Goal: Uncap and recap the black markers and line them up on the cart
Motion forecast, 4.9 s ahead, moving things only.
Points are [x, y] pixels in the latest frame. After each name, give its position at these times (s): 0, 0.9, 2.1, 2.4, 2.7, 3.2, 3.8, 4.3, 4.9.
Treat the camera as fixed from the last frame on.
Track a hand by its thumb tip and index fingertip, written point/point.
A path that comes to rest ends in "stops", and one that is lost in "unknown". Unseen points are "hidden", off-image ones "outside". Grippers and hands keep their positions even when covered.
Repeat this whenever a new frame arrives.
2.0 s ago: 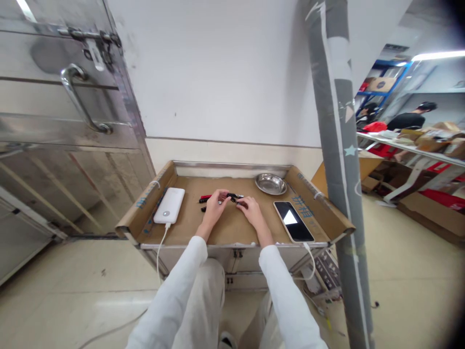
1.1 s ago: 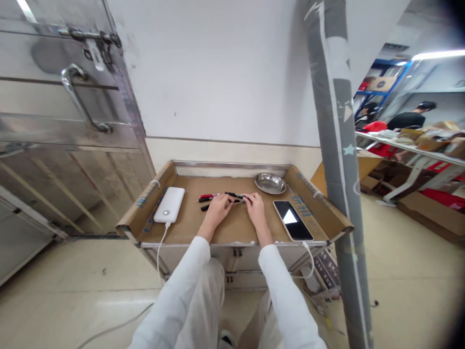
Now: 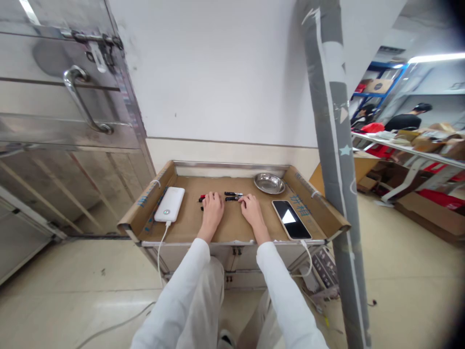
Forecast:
black marker: [206, 207] [232, 198] stops
black marker: [202, 200] [202, 200] [202, 200] [202, 200] [202, 200] [202, 200] [210, 197] [213, 193] [226, 197]
left hand: [221, 201]/[220, 198] [231, 199]/[229, 192] [227, 205]/[232, 203] [230, 206]/[231, 206] [227, 203]/[228, 201] [207, 203]/[206, 200] [207, 202]/[207, 201] [213, 197]/[214, 197] [225, 199]/[227, 197]
right hand: [244, 202]/[239, 202] [238, 205]/[235, 201] [245, 206]/[238, 204] [246, 210]/[238, 206] [241, 203]/[237, 201] [243, 205]/[237, 202] [237, 206]/[230, 205] [234, 206]/[228, 203] [241, 204]/[237, 194]

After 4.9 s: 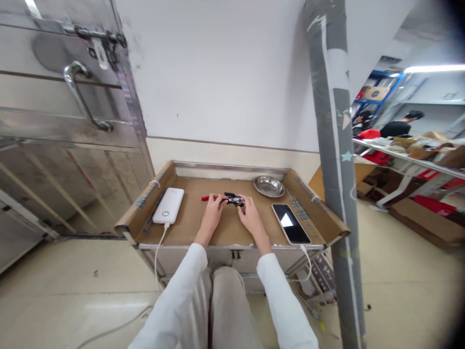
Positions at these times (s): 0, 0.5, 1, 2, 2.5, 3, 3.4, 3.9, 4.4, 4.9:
black marker: [228, 200] [234, 201] [229, 198] [238, 208] stops
red marker: [207, 198] [207, 198] [207, 198] [207, 198] [207, 198] [213, 200] [235, 206] [234, 203] [229, 200] [236, 215]
left hand: [225, 201]/[228, 199] [234, 203]/[233, 197] [225, 198]/[224, 194] [232, 210]/[232, 209] [231, 210]/[232, 210] [212, 203]/[212, 201] [235, 208]/[238, 200] [232, 206]/[234, 195] [225, 200]/[225, 194] [235, 213]/[233, 214]
right hand: [241, 207]/[238, 196] [239, 209]/[233, 203] [240, 206]/[236, 204] [239, 210]/[238, 211] [246, 210]/[241, 210] [246, 209]/[243, 203] [243, 208]/[238, 202] [241, 210]/[235, 201] [243, 207]/[238, 203] [245, 206]/[240, 202]

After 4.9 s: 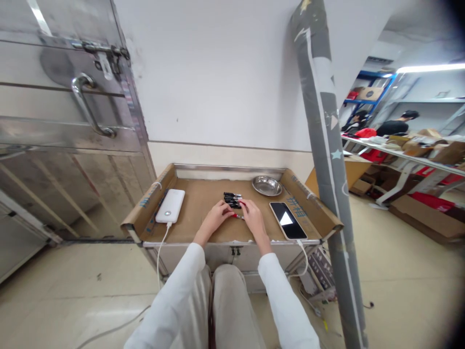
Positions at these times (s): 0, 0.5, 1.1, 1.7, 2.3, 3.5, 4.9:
red marker: [234, 213] [232, 207] [234, 206] [233, 206] stops
left hand: [233, 212]/[232, 213] [228, 207]/[230, 207] [230, 209]/[232, 210] [213, 202]/[215, 201] [216, 201]/[216, 200] [227, 201]/[228, 201] [231, 205]/[231, 203]
right hand: [243, 205]/[238, 201] [237, 212]/[234, 207] [241, 210]/[239, 209] [250, 204]/[248, 203] [249, 205]/[246, 203] [240, 203]/[239, 203] [242, 201]/[239, 200]

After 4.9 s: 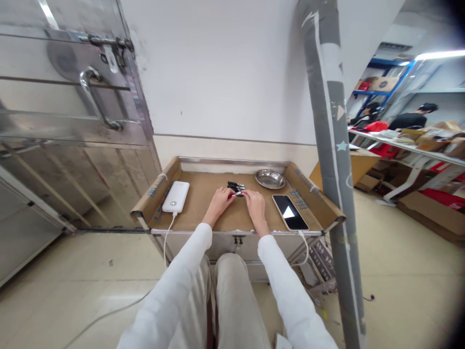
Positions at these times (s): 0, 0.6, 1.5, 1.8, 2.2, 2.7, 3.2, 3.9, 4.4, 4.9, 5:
black marker: [236, 193] [236, 193] [235, 195] [238, 194] [236, 192] [218, 191] [214, 193] stops
red marker: [235, 195] [211, 190] stops
left hand: [234, 197]/[234, 195] [217, 192]/[220, 191] [234, 197]/[235, 198] [236, 200]/[239, 193] [234, 195]/[235, 193] [217, 192]/[218, 191] [217, 194]/[220, 192] [233, 194]/[234, 192] [234, 194]/[234, 195] stops
right hand: [245, 193]/[242, 192] [243, 197]/[239, 195] [237, 198]/[235, 198] [245, 193]/[242, 192] stops

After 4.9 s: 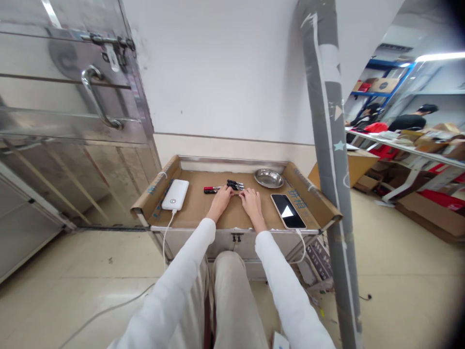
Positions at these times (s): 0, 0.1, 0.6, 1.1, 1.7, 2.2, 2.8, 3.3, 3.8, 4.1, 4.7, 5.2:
black marker: [235, 185] [235, 185] [235, 185] [235, 185] [235, 185] [234, 185] [236, 187] [237, 188] [240, 192] [236, 191] [212, 196] [210, 196]
black marker: [236, 192] [236, 192] [240, 190] [238, 193] [213, 196] stops
left hand: [233, 193]/[233, 194] [233, 194]/[234, 195] [238, 196]/[240, 190] [236, 195]/[236, 194] [223, 193]/[223, 192] [226, 194]/[227, 191] [231, 190]/[233, 190] [234, 190]/[239, 187] [240, 195]/[238, 194] [234, 192]/[233, 193] [214, 197]/[216, 193] [230, 191]/[233, 189]
right hand: [241, 194]/[241, 195] [241, 194]/[240, 195] [247, 192]/[245, 191] [242, 194]/[239, 191] [235, 194]/[232, 186] [241, 192]/[237, 187] [243, 192]/[243, 191] [242, 192]/[240, 191] [248, 191]/[246, 190] [241, 193]/[238, 187] [236, 187]/[233, 182] [241, 188]/[236, 187]

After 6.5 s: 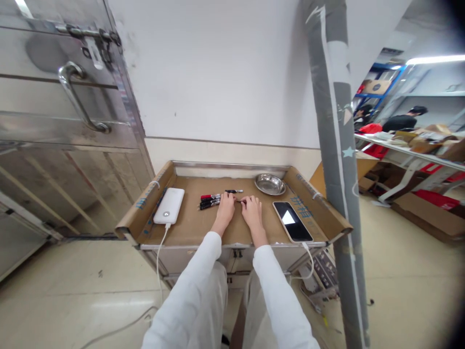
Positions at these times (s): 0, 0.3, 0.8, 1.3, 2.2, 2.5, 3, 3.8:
black marker: [235, 191] [235, 191] [235, 191] [235, 191] [239, 199] [235, 199] [210, 207] [211, 206]
left hand: [233, 199]/[235, 199] [233, 195]/[235, 196] [235, 196]/[236, 196] [236, 197]/[236, 197] [239, 203]/[240, 202] [233, 202]/[234, 200] [215, 207]/[216, 201] [214, 210]/[211, 206]
right hand: [244, 202]/[242, 202] [244, 201]/[242, 201] [246, 199]/[242, 200] [247, 199]/[242, 199] [248, 197]/[244, 197] [240, 204]/[235, 197] [264, 211]/[264, 200] [276, 217]/[300, 215]

